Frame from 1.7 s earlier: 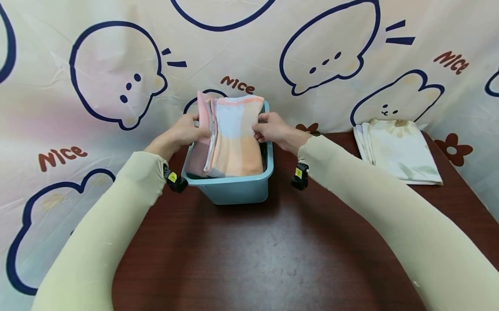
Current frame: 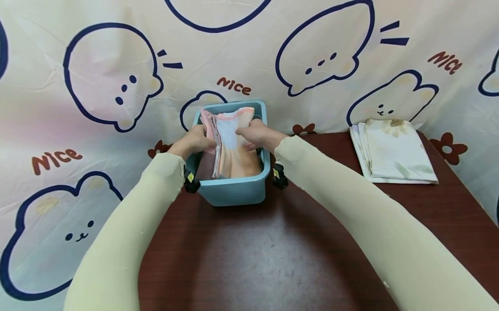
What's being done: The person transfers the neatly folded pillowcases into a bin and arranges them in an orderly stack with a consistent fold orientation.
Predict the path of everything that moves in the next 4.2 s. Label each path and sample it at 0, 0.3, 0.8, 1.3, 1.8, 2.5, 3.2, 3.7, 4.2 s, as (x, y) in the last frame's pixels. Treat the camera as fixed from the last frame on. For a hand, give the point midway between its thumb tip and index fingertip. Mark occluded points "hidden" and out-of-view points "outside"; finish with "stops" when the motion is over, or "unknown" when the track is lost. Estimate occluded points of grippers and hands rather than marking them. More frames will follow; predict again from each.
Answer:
folded pastel plaid pillowcases: (229, 145) (229, 146) (229, 147) (236, 157) stops
left hand: (209, 141) (206, 143) (205, 145) (213, 138) (214, 136) (214, 132) (227, 138) (240, 144) (252, 153)
right hand: (236, 129) (236, 129) (234, 131) (235, 129) (232, 130) (244, 131) (252, 145) (270, 146) (280, 152)

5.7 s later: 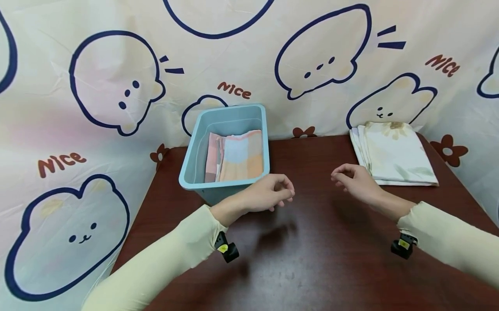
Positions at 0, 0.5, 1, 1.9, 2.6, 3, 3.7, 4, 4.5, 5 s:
folded white floral pillowcases: (394, 153) (394, 153) (394, 153) (393, 153) (392, 153) (391, 155) (377, 171) (372, 175) stops
left hand: (288, 194) (292, 198) (294, 196) (299, 192) (299, 190) (298, 189) (302, 188) (304, 189) (305, 190) (311, 189)
right hand: (327, 174) (343, 171) (359, 167) (365, 178) (365, 179) (368, 181) (349, 197) (343, 203) (342, 196) (353, 182)

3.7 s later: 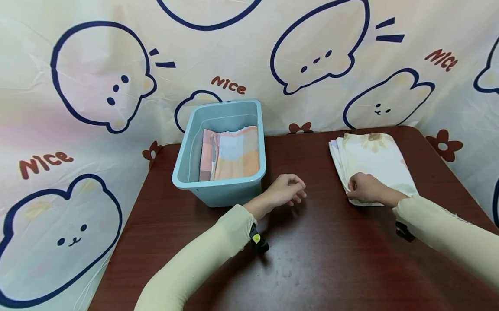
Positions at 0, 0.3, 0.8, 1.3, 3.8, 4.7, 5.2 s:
folded white floral pillowcases: (374, 168) (369, 172) (368, 172) (368, 172) (363, 178) (357, 189) (358, 190)
left hand: (299, 186) (301, 187) (301, 187) (308, 187) (329, 177) (327, 193) (327, 194)
right hand: (345, 194) (340, 200) (338, 193) (350, 179) (383, 175) (380, 188) (380, 188)

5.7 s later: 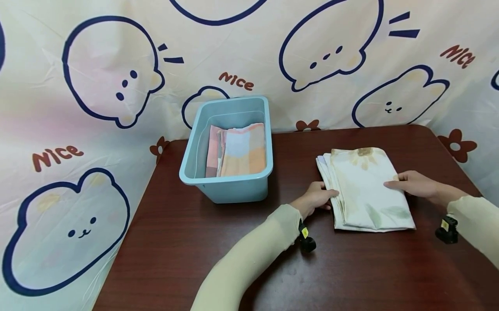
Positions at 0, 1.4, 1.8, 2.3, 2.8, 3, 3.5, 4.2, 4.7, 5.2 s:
folded white floral pillowcases: (364, 188) (361, 186) (364, 184) (362, 184) (358, 184) (359, 183) (356, 179) (348, 176) (342, 171) (336, 165)
left hand: (333, 192) (327, 181) (326, 177) (327, 178) (325, 183) (323, 183) (323, 173) (314, 170) (308, 164) (299, 156)
right hand: (385, 188) (374, 181) (378, 179) (376, 176) (373, 177) (372, 176) (370, 173) (365, 170) (359, 162) (355, 156)

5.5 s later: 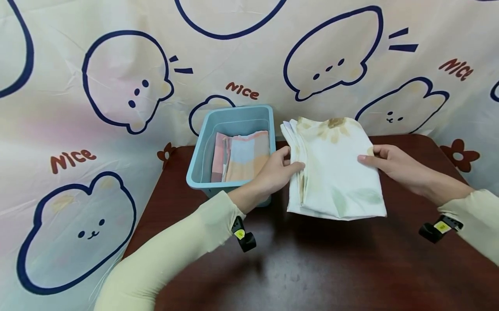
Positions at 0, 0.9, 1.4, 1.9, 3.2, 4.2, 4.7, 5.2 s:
folded white floral pillowcases: (333, 168) (316, 165) (304, 160) (291, 156) (258, 145) (242, 142) (237, 140) (234, 142)
left hand: (299, 159) (283, 153) (271, 150) (258, 145) (226, 137) (211, 133) stops
right hand: (352, 160) (335, 155) (326, 152) (313, 149) (278, 133) (262, 130) (256, 130) (251, 133)

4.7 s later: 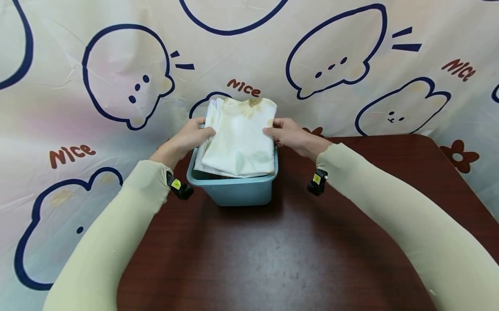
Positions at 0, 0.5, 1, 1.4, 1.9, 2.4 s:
left hand: (209, 126) (210, 129) (212, 136) (212, 137) (214, 142) (212, 145)
right hand: (258, 127) (252, 130) (244, 135) (244, 136) (245, 140) (247, 143)

